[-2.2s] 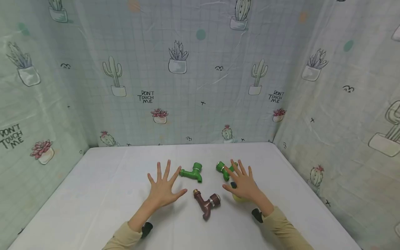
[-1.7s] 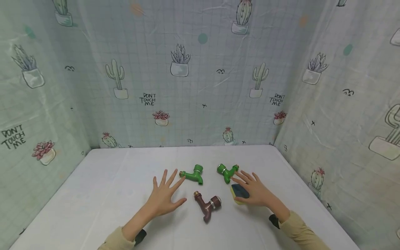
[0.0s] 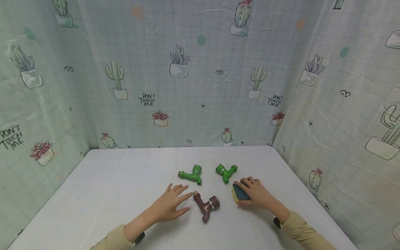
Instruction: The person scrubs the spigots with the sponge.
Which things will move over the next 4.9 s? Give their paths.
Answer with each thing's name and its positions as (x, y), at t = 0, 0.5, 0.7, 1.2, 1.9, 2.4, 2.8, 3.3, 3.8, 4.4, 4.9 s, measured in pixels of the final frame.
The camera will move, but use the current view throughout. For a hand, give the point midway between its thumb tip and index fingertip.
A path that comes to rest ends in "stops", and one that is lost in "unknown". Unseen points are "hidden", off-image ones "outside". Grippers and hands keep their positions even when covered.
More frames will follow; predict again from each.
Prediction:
brown spigot: (206, 206) (206, 206) (206, 206) (208, 208) (209, 202) (204, 185) (204, 177) (198, 186) (200, 189) (195, 186) (194, 187)
yellow and blue sponge: (240, 193) (240, 192) (240, 190) (238, 190) (235, 187) (231, 184) (219, 181) (212, 186) (221, 184) (208, 186) (221, 177)
left hand: (189, 202) (203, 207) (208, 212) (213, 215) (212, 210) (206, 188) (199, 177) (193, 176) (194, 177) (191, 175) (188, 176)
right hand: (235, 194) (234, 191) (234, 190) (232, 190) (230, 187) (225, 184) (213, 181) (204, 186) (212, 184) (200, 191) (211, 183)

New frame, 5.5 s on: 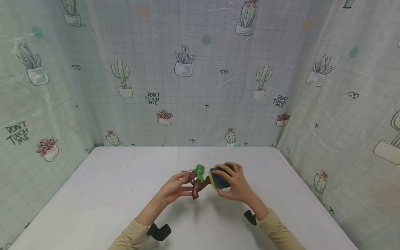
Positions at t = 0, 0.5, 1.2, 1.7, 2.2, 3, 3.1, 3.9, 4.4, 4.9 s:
yellow and blue sponge: (221, 178) (207, 188) (208, 186) (224, 173) (216, 176) (207, 195) (208, 191) (208, 186) (223, 172) (213, 181)
right hand: (212, 180) (201, 193) (203, 189) (214, 176) (208, 179) (199, 197) (199, 197) (202, 191) (215, 175) (205, 184)

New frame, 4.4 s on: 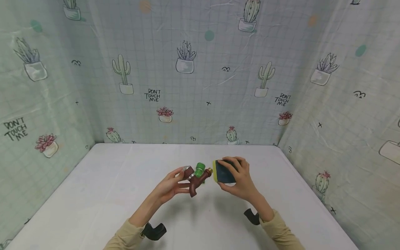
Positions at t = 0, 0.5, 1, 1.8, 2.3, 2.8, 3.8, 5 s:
brown spigot: (196, 181) (195, 183) (198, 179) (202, 178) (199, 182) (199, 188) stops
yellow and blue sponge: (224, 172) (214, 180) (226, 173) (221, 183) (208, 199) (213, 186) (221, 176) (214, 173)
left hand: (187, 171) (188, 171) (189, 168) (191, 173) (195, 177) stops
right hand: (216, 174) (206, 183) (218, 173) (212, 185) (200, 205) (206, 189) (213, 178) (207, 173)

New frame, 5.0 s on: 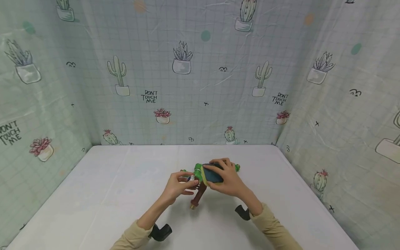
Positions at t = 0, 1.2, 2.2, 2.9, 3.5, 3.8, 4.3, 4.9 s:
brown spigot: (200, 190) (198, 187) (194, 191) (196, 182) (203, 183) (198, 181) (198, 186) (191, 183)
yellow and blue sponge: (212, 174) (215, 181) (207, 189) (213, 188) (222, 174) (227, 171) (214, 181) (220, 174)
left hand: (194, 179) (189, 178) (189, 174) (187, 174) (191, 181) (187, 183) (197, 191) (191, 187)
right hand: (205, 174) (208, 185) (201, 192) (207, 190) (214, 177) (219, 171) (205, 182) (212, 175)

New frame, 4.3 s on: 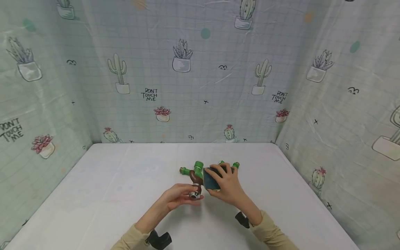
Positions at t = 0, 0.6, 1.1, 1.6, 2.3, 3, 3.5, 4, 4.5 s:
brown spigot: (198, 183) (191, 180) (191, 177) (191, 176) (194, 179) (193, 179) (190, 173) (194, 178) (195, 178)
yellow and blue sponge: (213, 178) (219, 172) (217, 185) (220, 178) (224, 173) (220, 170) (222, 186) (223, 177) (224, 177)
left hand: (197, 188) (191, 185) (188, 181) (190, 180) (195, 183) (193, 181) (189, 177) (190, 175) (192, 183)
right hand: (205, 180) (212, 173) (209, 188) (212, 178) (216, 173) (212, 171) (215, 188) (216, 178) (217, 178)

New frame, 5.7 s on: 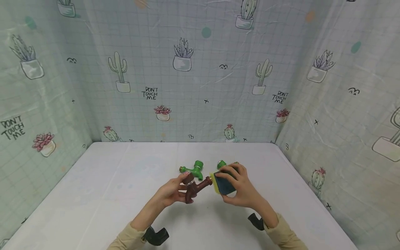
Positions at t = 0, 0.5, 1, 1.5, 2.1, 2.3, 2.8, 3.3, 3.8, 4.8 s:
brown spigot: (194, 188) (190, 185) (190, 185) (189, 173) (190, 180) (188, 178) (187, 181) (186, 180) (189, 178) (191, 182)
yellow and blue sponge: (223, 183) (219, 180) (221, 181) (214, 193) (207, 172) (207, 177) (209, 176) (208, 181) (216, 181) (216, 180)
left hand: (191, 177) (184, 175) (187, 175) (187, 168) (192, 173) (189, 170) (187, 172) (186, 171) (185, 172) (186, 177)
right hand: (217, 185) (214, 184) (214, 183) (206, 195) (199, 172) (199, 179) (201, 178) (200, 182) (205, 188) (208, 183)

